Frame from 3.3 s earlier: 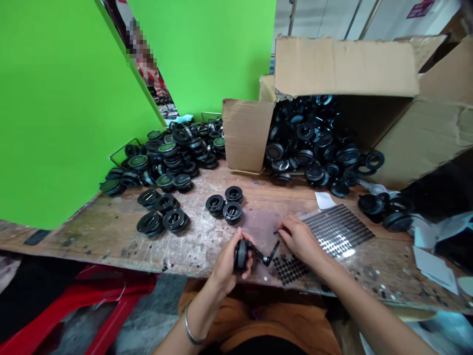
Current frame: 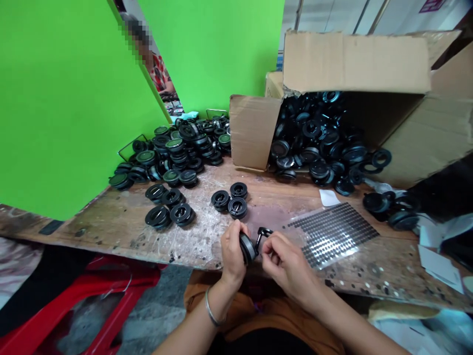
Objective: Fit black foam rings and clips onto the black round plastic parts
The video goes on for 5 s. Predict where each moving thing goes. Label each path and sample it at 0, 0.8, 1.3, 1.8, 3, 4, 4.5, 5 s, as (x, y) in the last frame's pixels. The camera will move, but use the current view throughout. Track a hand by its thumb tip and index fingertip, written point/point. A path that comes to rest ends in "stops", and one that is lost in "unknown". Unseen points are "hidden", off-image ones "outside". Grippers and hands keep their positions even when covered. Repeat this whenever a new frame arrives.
black round plastic part with hinged ring: (248, 247) (245, 246) (243, 243) (250, 249) (241, 253) (233, 246) (220, 214) (222, 217)
black round plastic part with hinged ring: (375, 204) (375, 204) (375, 204) (375, 204) (375, 204) (375, 204) (382, 197) (400, 190)
left hand: (238, 220)/(245, 238) (240, 219)/(244, 233) (238, 217)/(241, 232) (243, 221)/(249, 239) (238, 226)/(247, 239) (238, 251)/(232, 228) (230, 223)/(211, 204) (252, 236)/(248, 225)
right hand: (269, 257)/(266, 260) (275, 261)/(263, 251) (287, 226)/(284, 230) (279, 234)/(278, 236) (261, 233)/(251, 239) (225, 263)/(227, 224) (367, 196)/(375, 190) (389, 190)/(393, 180)

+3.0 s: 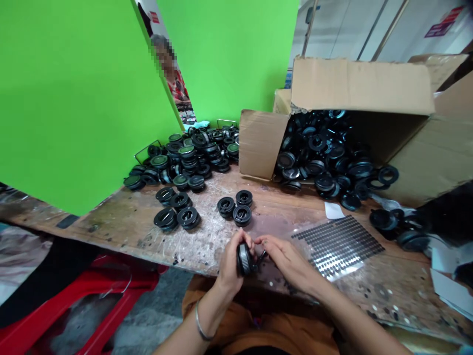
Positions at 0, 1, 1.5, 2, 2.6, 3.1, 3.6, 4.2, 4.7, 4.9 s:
black round plastic part with hinged ring: (245, 259) (236, 252) (226, 220) stops
black round plastic part with hinged ring: (381, 220) (381, 220) (388, 213) (406, 208) (274, 243) (247, 249) (247, 249) (261, 257) (255, 252) (254, 250)
left hand: (243, 232)/(251, 246) (241, 258)/(236, 234) (235, 229)/(217, 209) (256, 243)/(252, 233) (265, 238)/(268, 233) (241, 224)/(249, 244) (244, 226)/(250, 245) (260, 235)/(263, 254) (251, 230)/(256, 247) (251, 229)/(255, 245)
right hand: (265, 241)/(254, 246) (228, 269)/(232, 229) (375, 212)/(383, 206) (397, 206)/(401, 197) (288, 268)/(284, 248) (297, 234)/(294, 238) (295, 234)/(292, 237) (272, 262)/(270, 266) (285, 264)/(276, 254) (300, 233)/(297, 235)

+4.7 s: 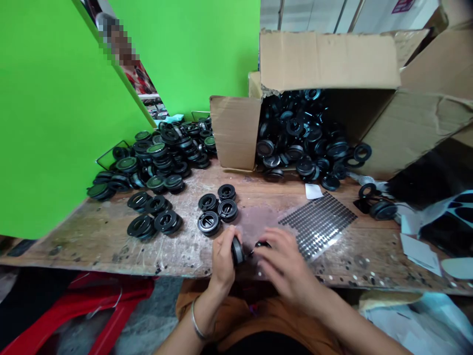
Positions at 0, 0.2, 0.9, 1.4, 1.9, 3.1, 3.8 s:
black round plastic part with hinged ring: (237, 250) (235, 248) (230, 249) (240, 255) (247, 244) (243, 249) (247, 252)
left hand: (233, 227)/(240, 243) (232, 226)/(239, 242) (235, 226)/(239, 243) (239, 229)/(242, 247) (262, 255)/(260, 232) (244, 227)/(251, 235) (247, 231)/(252, 238)
right hand: (269, 256)/(259, 248) (284, 222)/(281, 224) (275, 228)/(274, 231) (265, 241)/(260, 243) (276, 240)/(272, 244) (265, 235)/(266, 239) (263, 254)/(252, 246)

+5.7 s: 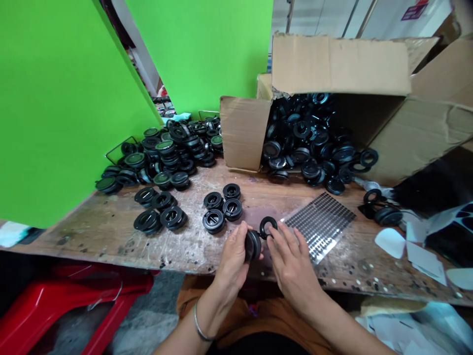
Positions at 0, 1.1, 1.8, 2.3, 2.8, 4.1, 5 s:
black round plastic part with hinged ring: (253, 246) (234, 255) (223, 244) (232, 226) stops
black round plastic part with hinged ring: (336, 186) (336, 186) (336, 186) (335, 183) (337, 188) (262, 231) (260, 233)
clear sheet of small black adhesive dots: (318, 227) (318, 227) (318, 227) (318, 227) (318, 227) (318, 227) (300, 243)
right hand: (276, 254)/(265, 242) (228, 225)/(233, 238) (257, 220)/(255, 220) (336, 178)/(341, 175) (347, 175)/(348, 176) (296, 252)/(291, 256) (321, 208)/(323, 212)

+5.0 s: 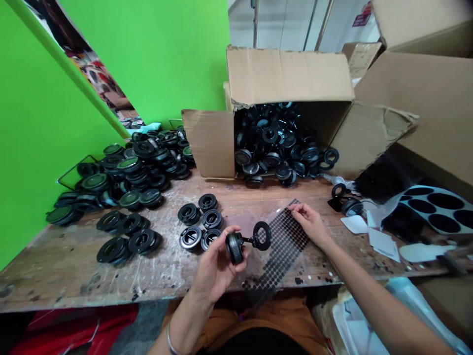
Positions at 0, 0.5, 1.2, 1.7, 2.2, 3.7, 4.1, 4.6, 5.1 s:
black round plastic part with hinged ring: (234, 248) (228, 263) (234, 269) (250, 261) (248, 263) (249, 267) (243, 267) (235, 262) (239, 258)
clear sheet of small black adhesive dots: (279, 247) (287, 242) (301, 235) stops
left hand: (227, 233)/(238, 228) (212, 241)/(230, 246) (231, 248)/(242, 251) (247, 237)/(256, 245) (246, 242)/(254, 251) (235, 240)/(243, 251) (226, 242)/(234, 251) (222, 236)/(239, 242) unknown

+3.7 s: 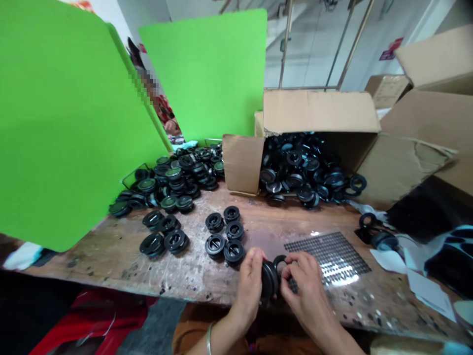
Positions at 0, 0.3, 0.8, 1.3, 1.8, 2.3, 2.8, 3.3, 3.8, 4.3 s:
black round plastic part with hinged ring: (269, 280) (263, 279) (256, 271) (261, 268) (265, 266) (266, 266) (271, 270) (262, 275) (228, 270) (229, 271)
clear sheet of small black adhesive dots: (325, 259) (325, 259) (325, 259) (325, 259) (318, 257) (318, 249) stops
left hand: (259, 250)/(264, 263) (250, 249)/(256, 260) (248, 243)/(261, 253) unknown
right hand: (288, 276)/(285, 279) (283, 281)/(276, 279) (278, 277)/(280, 268) (300, 263)/(300, 269) (298, 264)/(295, 269) (304, 265)/(303, 270) (288, 278)/(285, 281) (281, 297)/(269, 289) (271, 259)/(268, 264) (268, 259)/(265, 262)

